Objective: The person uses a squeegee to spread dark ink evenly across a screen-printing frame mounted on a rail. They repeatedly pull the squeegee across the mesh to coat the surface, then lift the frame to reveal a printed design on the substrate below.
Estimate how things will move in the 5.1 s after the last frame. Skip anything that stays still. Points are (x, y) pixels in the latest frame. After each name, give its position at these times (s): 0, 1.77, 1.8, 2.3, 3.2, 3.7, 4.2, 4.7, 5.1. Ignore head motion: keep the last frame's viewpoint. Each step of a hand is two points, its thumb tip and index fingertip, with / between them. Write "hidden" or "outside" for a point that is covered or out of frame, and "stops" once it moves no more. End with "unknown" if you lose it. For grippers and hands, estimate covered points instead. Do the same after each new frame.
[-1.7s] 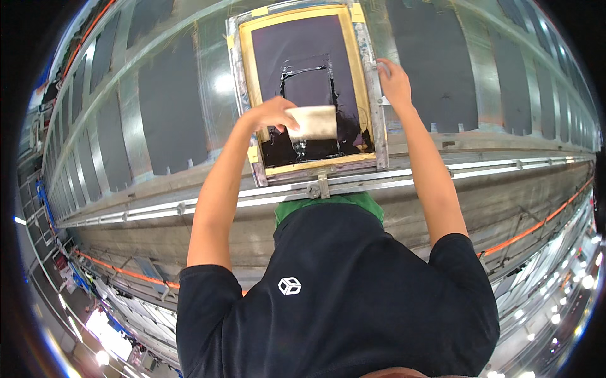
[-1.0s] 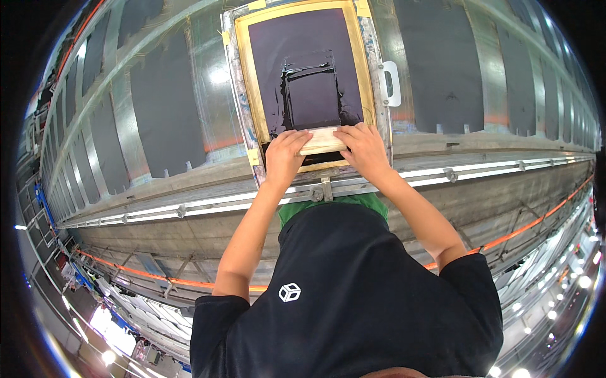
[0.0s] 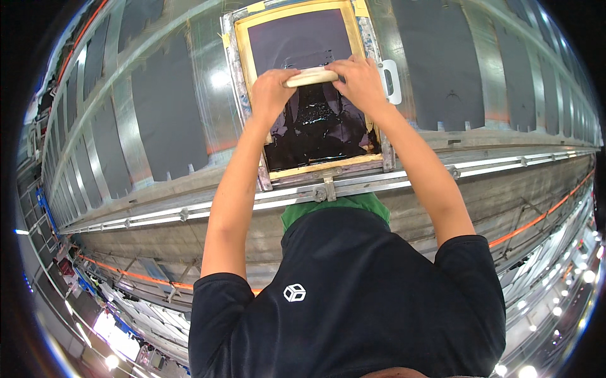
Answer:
wooden squeegee: (312, 77) (182, 164) (187, 163) (181, 123) (183, 125) (184, 137) (198, 169) (207, 179) (159, 184)
yellow-taped screen-printing frame: (307, 88) (182, 125) (180, 125) (174, 130) (174, 130) (174, 130) (174, 130) (190, 122) (146, 140)
left hand: (294, 87)/(299, 72) (181, 177)/(177, 168) (183, 176)/(180, 166) (174, 136)/(176, 124) (175, 132)/(175, 123) (176, 147)/(176, 136) (188, 175)/(190, 164) (199, 184)/(200, 174) (158, 195)/(152, 184)
right hand: (338, 86)/(330, 72) (235, 82)/(238, 77) (234, 82)/(238, 78) (208, 96)/(213, 80) (200, 128)/(191, 117) (199, 141)/(190, 130) (212, 174)/(204, 162) (240, 77)/(246, 71) (177, 98)/(181, 93)

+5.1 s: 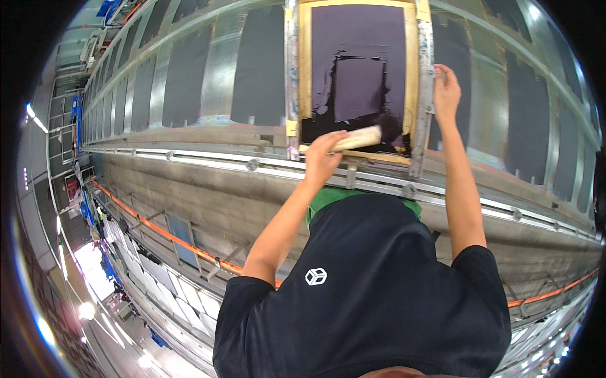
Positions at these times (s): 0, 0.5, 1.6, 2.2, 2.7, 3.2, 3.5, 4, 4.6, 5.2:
wooden squeegee: (355, 139) (252, 117) (280, 129) (283, 103) (283, 70) (280, 133) (284, 127) (250, 136) (185, 124) (192, 93)
yellow-taped screen-printing frame: (358, 78) (281, 83) (274, 81) (274, 81) (274, 81) (274, 81) (286, 83) (255, 79) (198, 94) (187, 96)
left hand: (339, 151)/(345, 134) (247, 129)/(245, 123) (266, 130)/(272, 118) (267, 109)/(274, 98) (270, 78)/(275, 68) (264, 136)/(272, 126) (268, 139)/(275, 125) (239, 146)/(241, 132) (180, 134)/(181, 128) (184, 101)/(188, 93)
right hand: (437, 70)/(435, 67) (354, 65)/(355, 63) (299, 137)/(293, 121) (299, 115)/(295, 98) (302, 78)/(298, 67) (295, 144)/(292, 127) (353, 74)/(361, 70) (317, 51)/(319, 48) (235, 73)/(240, 71) (200, 84)/(203, 73)

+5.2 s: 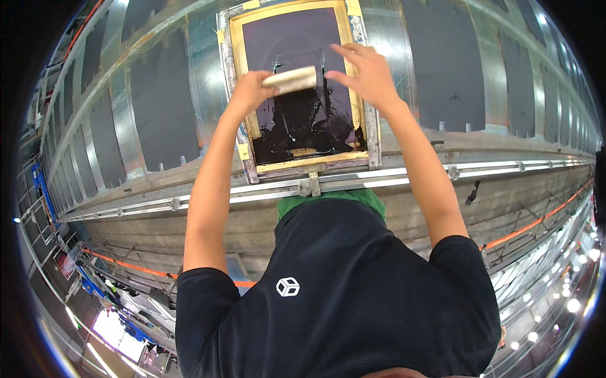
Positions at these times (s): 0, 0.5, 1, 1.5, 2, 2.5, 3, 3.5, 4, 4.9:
wooden squeegee: (290, 81) (312, 136) (304, 95) (301, 81) (309, 136) (319, 143) (224, 154) (181, 151) (175, 114) (178, 120)
yellow-taped screen-printing frame: (299, 84) (299, 84) (299, 84) (299, 84) (299, 84) (298, 80) (223, 94) (182, 115) (175, 120) (175, 120)
left hand: (277, 94)/(277, 82) (288, 142)/(299, 127) (286, 103)/(291, 89) (281, 90)/(289, 77) (286, 142)/(296, 128) (301, 155)/(312, 141) (218, 167)/(213, 155) (176, 165)/(175, 157) (167, 126)/(168, 115) (170, 128)/(171, 118)
right hand: (337, 67)/(339, 51) (336, 145)/(328, 128) (329, 103)/(321, 88) (326, 89)/(319, 74) (330, 144)/(325, 129) (372, 55)/(373, 50) (290, 56)/(291, 52) (228, 80)/(232, 75) (188, 104)/(188, 86) (193, 124)/(185, 113)

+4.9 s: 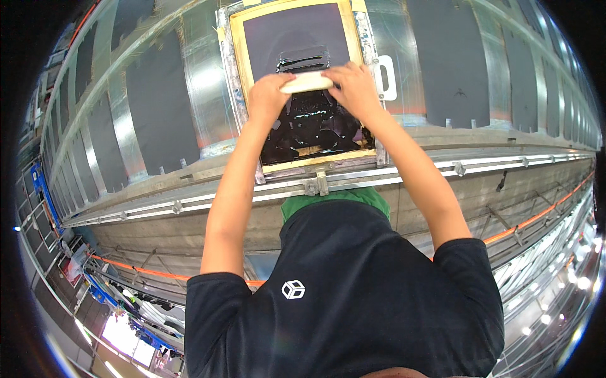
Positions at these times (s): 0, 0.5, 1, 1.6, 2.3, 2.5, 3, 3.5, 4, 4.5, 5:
wooden squeegee: (308, 82) (309, 90) (317, 137) (325, 151) (179, 154) (194, 158) (174, 112) (186, 154) (187, 151) (177, 112) (190, 169)
yellow-taped screen-printing frame: (301, 82) (301, 82) (301, 82) (304, 77) (179, 120) (177, 121) (162, 127) stops
left hand: (290, 91)/(293, 78) (289, 98)/(294, 86) (291, 143)/(301, 131) (303, 160)/(317, 146) (177, 167)/(174, 159) (185, 167)/(186, 154) (166, 124)/(167, 112) (178, 159)/(178, 147) (179, 158)/(180, 147) (170, 120)/(171, 110) (183, 176)/(183, 165)
right hand: (333, 90)/(325, 75) (334, 97)/(326, 81) (337, 147)/(331, 131) (383, 43)/(382, 40) (228, 79)/(233, 76) (227, 81)/(231, 77) (182, 114)/(179, 99) (200, 156)/(190, 145) (202, 157)/(193, 146) (192, 115)/(185, 105) (210, 151)/(213, 132)

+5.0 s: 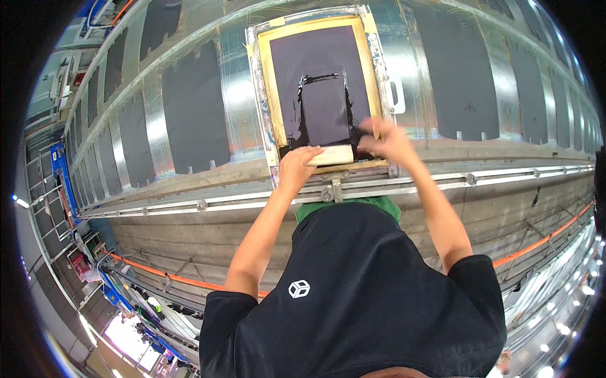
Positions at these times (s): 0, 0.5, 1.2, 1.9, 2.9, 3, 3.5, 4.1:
wooden squeegee: (329, 155) (334, 167) (200, 158) (208, 110) (218, 150) (219, 159) (209, 107) (221, 168)
yellow-taped screen-printing frame: (321, 94) (327, 94) (215, 119) stops
left hand: (313, 162)/(321, 148) (315, 175)/(325, 161) (200, 170)/(197, 164) (200, 122)/(201, 113) (209, 159)/(211, 148) (210, 162)/(211, 151) (201, 114)/(202, 105) (212, 173)/(214, 163)
right hand: (369, 137)/(372, 119) (399, 62)/(398, 59) (266, 87)/(268, 84) (216, 110)/(214, 96) (232, 156)/(225, 144) (232, 161)/(225, 148) (223, 110)/(218, 100) (239, 164)/(236, 150)

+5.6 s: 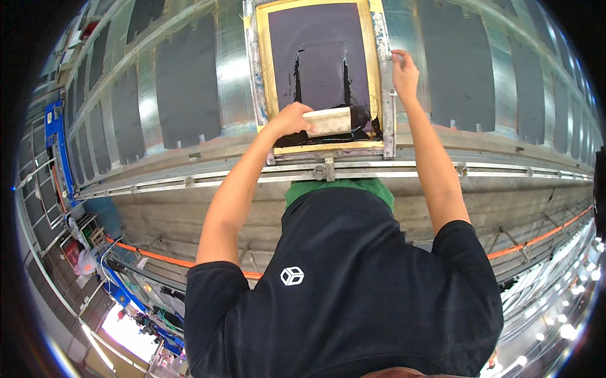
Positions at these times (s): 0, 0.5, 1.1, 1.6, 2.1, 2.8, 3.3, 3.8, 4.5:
wooden squeegee: (327, 122) (320, 58) (326, 85) (328, 124) (327, 73) (341, 127) (259, 136) (202, 132) (199, 90)
yellow-taped screen-printing frame: (320, 76) (320, 74) (320, 74) (320, 74) (320, 74) (320, 72) (254, 77) (206, 98) (201, 98)
left hand: (313, 131)/(313, 120) (305, 69)/(308, 58) (306, 94)/(314, 81) (305, 127)/(316, 114) (309, 77)/(315, 68) (321, 137)/(333, 123) (248, 150)/(248, 134) (196, 144)/(195, 135) (192, 98)/(194, 88)
right hand: (393, 55)/(393, 53) (341, 66)/(340, 49) (351, 95)/(343, 80) (350, 132)/(343, 114) (349, 79)/(343, 67) (393, 58)/(397, 52) (328, 44)/(330, 42) (257, 64)/(262, 62) (212, 92)/(209, 80)

